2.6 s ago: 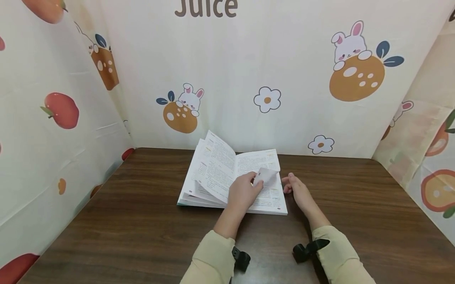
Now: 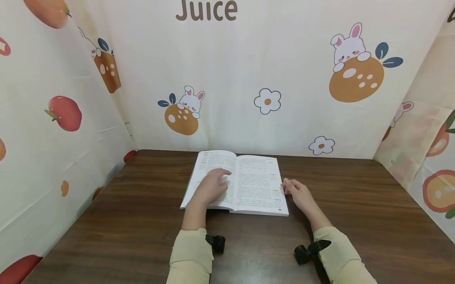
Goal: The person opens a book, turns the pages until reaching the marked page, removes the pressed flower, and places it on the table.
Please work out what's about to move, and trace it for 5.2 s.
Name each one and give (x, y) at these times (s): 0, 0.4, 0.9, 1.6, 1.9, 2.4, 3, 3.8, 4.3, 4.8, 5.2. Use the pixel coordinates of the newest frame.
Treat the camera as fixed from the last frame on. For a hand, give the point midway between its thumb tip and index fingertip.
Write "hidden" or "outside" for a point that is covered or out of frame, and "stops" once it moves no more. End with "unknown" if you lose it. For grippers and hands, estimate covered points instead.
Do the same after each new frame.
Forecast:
left hand: (226, 180) (234, 190) (229, 192) (229, 188) (229, 182) (230, 178) (234, 176) (272, 214) (269, 209) (268, 200) (259, 177)
right hand: (285, 184) (285, 184) (285, 185) (281, 190) (281, 200) (281, 204) (281, 198) (279, 198) (279, 198) (285, 184) (291, 178)

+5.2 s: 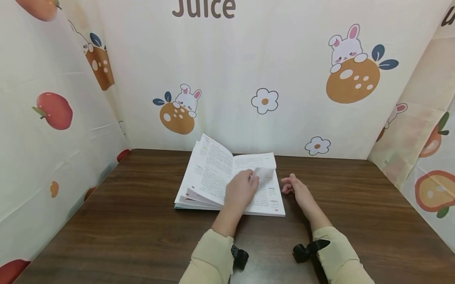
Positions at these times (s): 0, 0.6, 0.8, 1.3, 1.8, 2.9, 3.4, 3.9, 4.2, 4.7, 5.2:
left hand: (256, 177) (217, 159) (205, 163) (185, 181) (185, 194) (223, 188) (225, 191) (223, 188) (224, 183) (228, 179) (238, 180)
right hand: (288, 179) (287, 180) (286, 181) (285, 182) (282, 185) (282, 185) (283, 185) (278, 192) (279, 204) stops

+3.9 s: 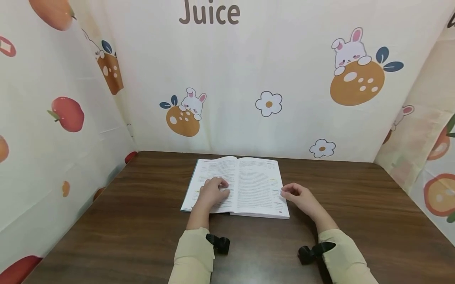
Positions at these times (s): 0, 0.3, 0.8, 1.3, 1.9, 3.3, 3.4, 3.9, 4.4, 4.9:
left hand: (227, 190) (229, 184) (233, 180) (242, 182) (260, 195) (239, 172) (232, 168) (198, 174) (192, 181) (191, 190)
right hand: (282, 194) (283, 206) (283, 206) (282, 205) (281, 204) (288, 184) stops

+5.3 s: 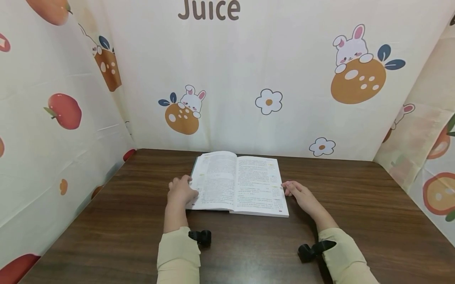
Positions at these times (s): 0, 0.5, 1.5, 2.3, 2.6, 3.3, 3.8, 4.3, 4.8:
left hand: (195, 186) (234, 189) (237, 198) (239, 186) (243, 187) (262, 199) (267, 200) (257, 185) (228, 166)
right hand: (286, 185) (284, 186) (282, 205) (282, 203) (281, 203) (280, 193) (282, 188) (289, 178) (288, 179)

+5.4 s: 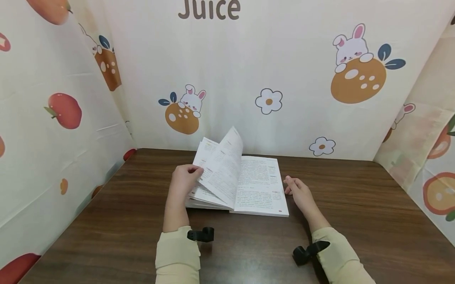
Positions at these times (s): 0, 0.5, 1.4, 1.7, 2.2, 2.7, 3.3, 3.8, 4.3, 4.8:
left hand: (201, 171) (191, 184) (190, 200) (189, 202) (194, 192) (235, 177) (248, 194) (252, 205) (267, 201) (249, 179)
right hand: (287, 180) (287, 180) (287, 180) (287, 180) (282, 189) (282, 202) (280, 202) (279, 199) (280, 191) (287, 180)

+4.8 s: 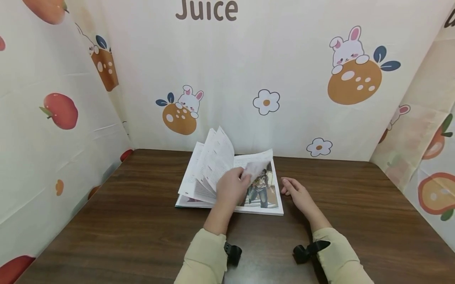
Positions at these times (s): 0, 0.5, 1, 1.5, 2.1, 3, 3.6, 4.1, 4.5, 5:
yellow pressed flower: hidden (255, 180) (255, 180) (255, 180) (255, 180) (256, 181) (256, 179) (279, 173) (295, 177) (294, 181)
left hand: (247, 180) (210, 167) (188, 185) (186, 199) stops
right hand: (284, 180) (283, 182) (282, 183) (282, 184) (270, 184) (267, 186) (269, 182) (292, 175) (308, 179) (308, 184)

